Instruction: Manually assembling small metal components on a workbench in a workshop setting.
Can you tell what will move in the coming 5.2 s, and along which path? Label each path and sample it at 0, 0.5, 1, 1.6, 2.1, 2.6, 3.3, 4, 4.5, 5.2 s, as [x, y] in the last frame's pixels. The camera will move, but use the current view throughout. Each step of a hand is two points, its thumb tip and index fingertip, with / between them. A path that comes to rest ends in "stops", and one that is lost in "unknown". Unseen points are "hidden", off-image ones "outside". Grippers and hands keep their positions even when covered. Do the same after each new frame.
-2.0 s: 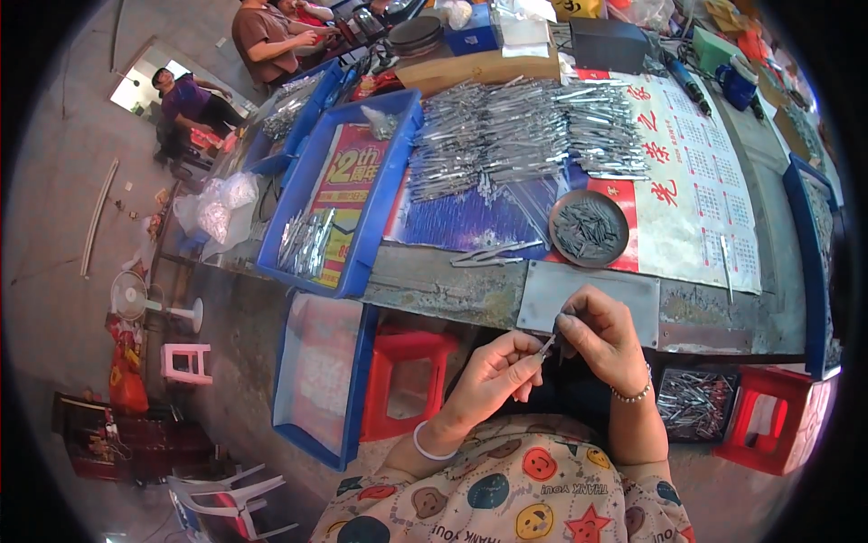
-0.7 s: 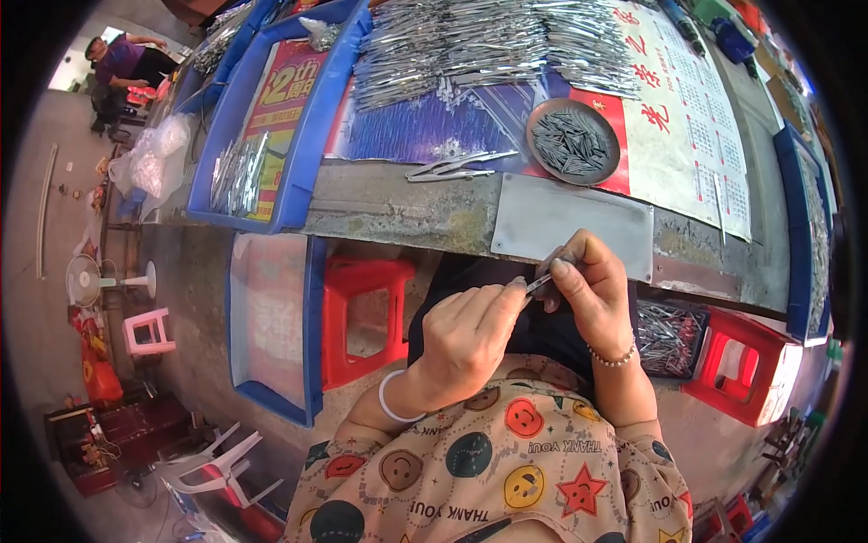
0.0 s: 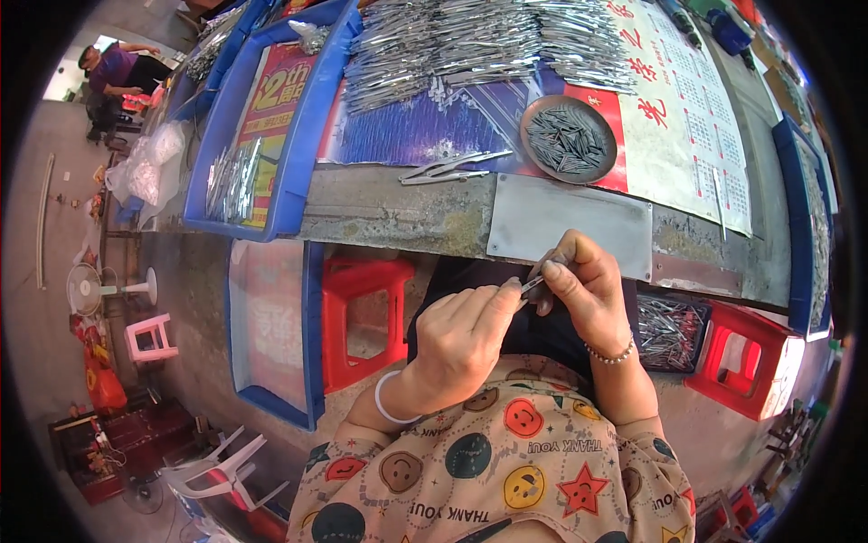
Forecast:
slim metal handle: [529, 285] [529, 268] [545, 42] [576, 1] hidden hidden hidden hidden hidden hidden
slim metal handle: [430, 168] hidden hidden hidden hidden [456, 152] [419, 136] [458, 280] [468, 306] [531, 297]
small dark gripping pad: [549, 262] [584, 247] [652, 230] [648, 238] [648, 230] [653, 228] [653, 228] [610, 143] [595, 131] [578, 117]
left hand: [512, 303]/[511, 281] [514, 285]/[514, 268] [536, 44]/[536, 36] [571, 10]/[572, 5] [458, 137]/[460, 125] [452, 166]/[448, 148] [422, 154]/[406, 153] [449, 296]/[459, 273] [460, 317]/[473, 293] [518, 308]/[534, 297]
right hand: [547, 263]/[556, 277] [599, 235]/[594, 240] [658, 226]/[659, 231] [650, 238]/[654, 237] [655, 228]/[657, 231] [661, 222]/[660, 229] [659, 223]/[660, 231] [610, 165]/[614, 150] [581, 127]/[576, 116] [585, 127]/[588, 116]

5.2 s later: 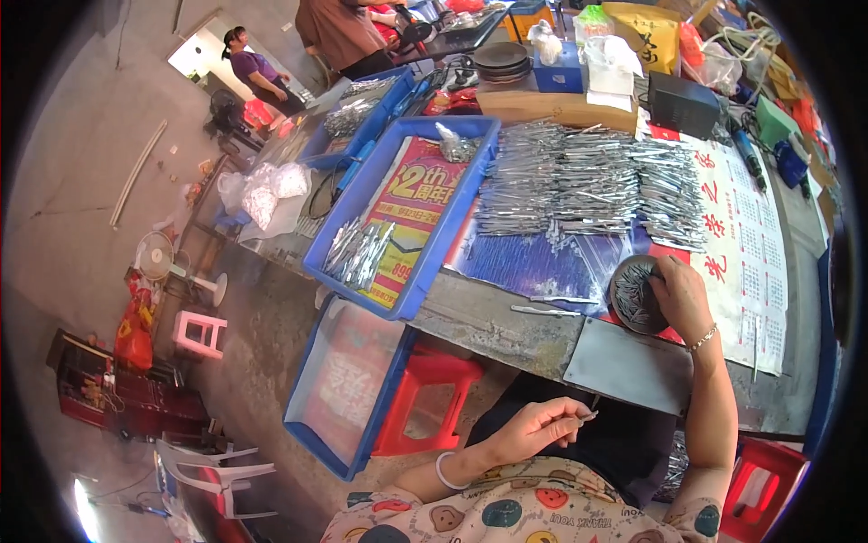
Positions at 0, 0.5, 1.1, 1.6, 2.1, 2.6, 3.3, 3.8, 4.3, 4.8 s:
slim metal handle: [587, 417] [586, 416] [572, 415] [573, 421] [575, 426] [573, 428] [572, 415] [569, 416] [571, 412] [575, 407]
small dark gripping pad: [655, 273] [663, 268] [642, 369] [608, 399] [595, 413] [593, 412] [590, 403] [587, 403] [587, 400] [590, 395]
small gray blade: hidden hidden hidden hidden [586, 423] [583, 424] [581, 413] [576, 414] [577, 410] [581, 405]
left hand: [575, 424]/[589, 417] [575, 423]/[588, 417] [562, 421]/[573, 415] [564, 427]/[573, 421] [566, 431]/[573, 426] [566, 432]/[571, 429] [564, 423]/[566, 411] [559, 422]/[564, 411] [560, 419]/[566, 409] [564, 416]/[569, 403]
right hand: [659, 282]/[663, 273] [661, 280]/[663, 265] [637, 381]/[636, 347] [622, 389]/[621, 391] [603, 406]/[604, 411] [594, 413]/[598, 416] [588, 408]/[591, 411] [581, 410]/[585, 416] [582, 404]/[587, 413] [587, 400]/[588, 406]

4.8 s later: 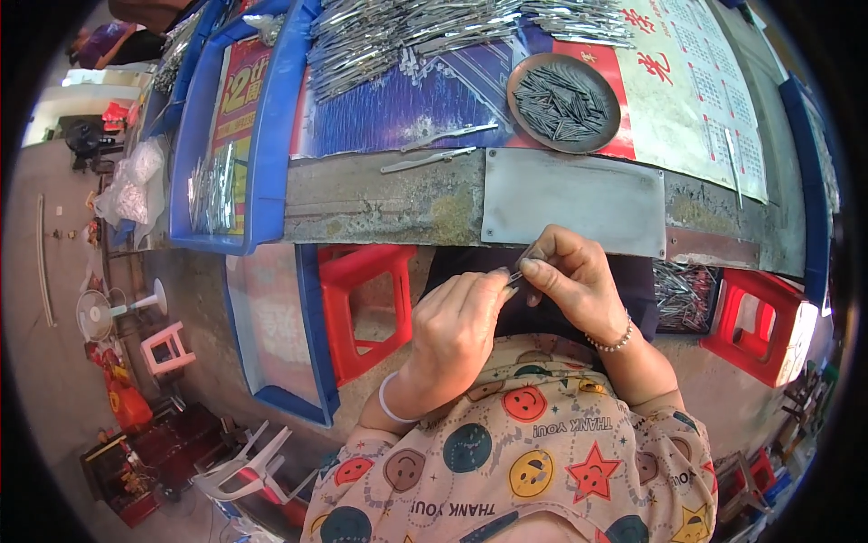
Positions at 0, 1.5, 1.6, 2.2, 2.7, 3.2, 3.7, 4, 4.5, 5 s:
slim metal handle: [513, 278] outside outside hidden hidden hidden hidden hidden hidden hidden
slim metal handle: [454, 132] hidden hidden [471, 122] [400, 148] [480, 303] [491, 302] [493, 299] [538, 288] [554, 282]
small dark gripping pad: [529, 257] [671, 224] [671, 225] [665, 208] [665, 177] [630, 136] [596, 103] [577, 87] [596, 71] [601, 76]
left hand: [502, 293]/[502, 277] outside outside [450, 137]/[444, 123] [399, 161]/[394, 160] [468, 318]/[466, 285] [489, 320]/[496, 286] [489, 319]/[500, 288] [522, 307]/[538, 286] [536, 304]/[550, 283]
right hand: [525, 265]/[532, 271] [660, 220]/[670, 216] [661, 220]/[671, 216] [666, 207]/[668, 205] [662, 173]/[666, 170] [582, 95]/[571, 73] [583, 96]/[570, 75] [595, 103]/[587, 90] [596, 88]/[594, 84] [600, 98]/[601, 87]

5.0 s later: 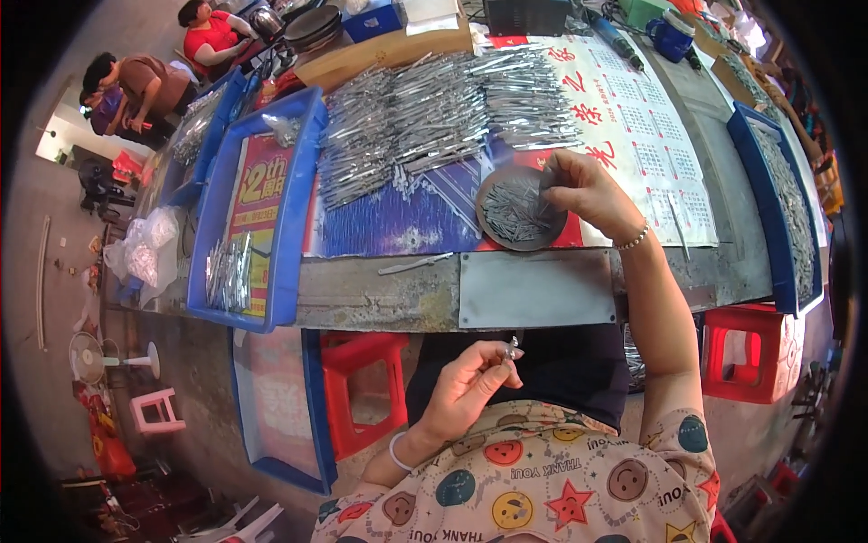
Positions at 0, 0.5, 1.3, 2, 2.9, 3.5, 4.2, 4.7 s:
slim metal handle: [513, 350] [492, 350] [493, 363] [492, 376] [496, 377] [498, 375] [503, 371] [507, 369]
small dark gripping pad: [549, 179] [521, 288] [509, 329] [519, 342] [521, 357] [528, 356] [530, 354] [534, 351]
small gray blade: hidden hidden [501, 350] [505, 368] [512, 371] [513, 369] [516, 365] [521, 363]
left hand: [504, 370]/[515, 354] [482, 367]/[492, 352] [484, 374]/[491, 362] [486, 385]/[490, 372] [485, 389]/[485, 369] [481, 387]/[483, 367] [483, 383]/[487, 362] [491, 381]/[494, 360]
right hand: [549, 198]/[550, 189] [537, 298]/[518, 294] [519, 343]/[506, 334] [524, 368]/[518, 351] [519, 368]/[521, 359] [522, 362]/[530, 365] [523, 359]/[533, 364] [529, 357]/[537, 363]

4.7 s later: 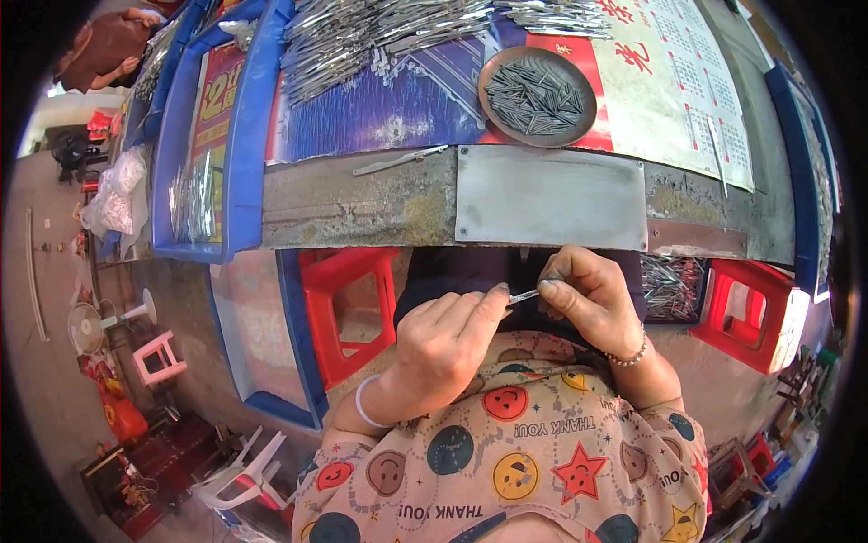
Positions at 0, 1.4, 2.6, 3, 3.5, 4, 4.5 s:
slim metal handle: [515, 299] outside hidden hidden hidden hidden hidden
slim metal handle: [400, 160] hidden [400, 206] [486, 309] [488, 315] [493, 312] [509, 298]
small dark gripping pad: [549, 278] [637, 228] [637, 193] [586, 90] [551, 72] [565, 80] [543, 247]
left hand: [495, 312]/[499, 287] [539, 4]/outside [377, 217]/[368, 211] [469, 323]/[468, 294] [471, 332]/[483, 309] [477, 329]/[486, 312] [497, 318]/[502, 304]
right hand: [543, 286]/[551, 293] [625, 226]/[637, 223] [638, 193]/[640, 199] [584, 105]/[588, 90] [566, 87]/[553, 70] [570, 98]/[568, 80] [550, 252]/[542, 236]

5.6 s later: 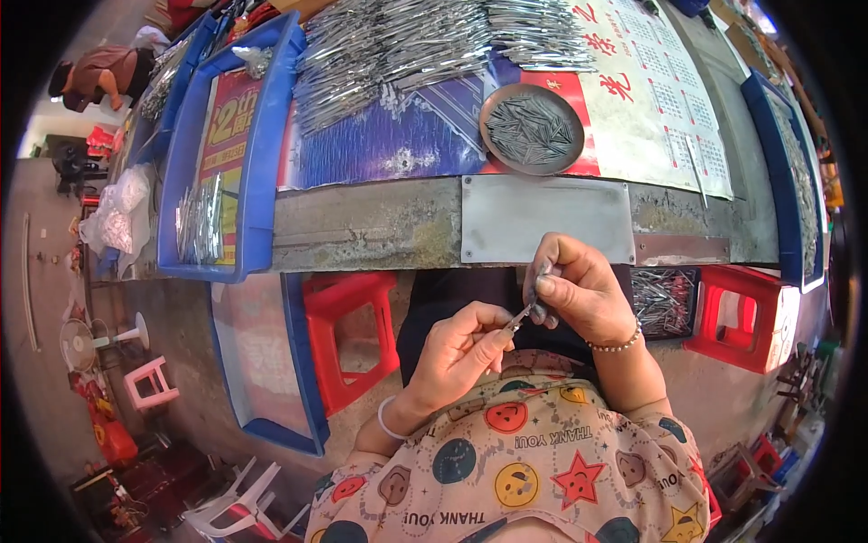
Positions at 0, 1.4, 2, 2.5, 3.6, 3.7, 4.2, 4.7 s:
slim metal handle: [517, 320] [504, 314] [512, 310] [512, 304] [505, 132] [517, 84] [530, 25] [534, 20]
small dark gripping pad: [537, 282] [534, 286] [541, 283] [539, 277] [638, 226] [628, 221] stops
left hand: [504, 336]/[509, 325] [490, 328]/[490, 314] [499, 328]/[498, 312] [498, 323]/[498, 305] [491, 139]/[497, 126] [503, 92]/[505, 80] [527, 31]/[527, 27] [525, 37]/[532, 28]
right hand: [538, 281]/[545, 278] [538, 284]/[538, 288] [535, 289]/[542, 294] [534, 283]/[542, 291] [643, 217]/[644, 218] [633, 218]/[635, 220] [623, 226]/[633, 224] [622, 225]/[632, 221]

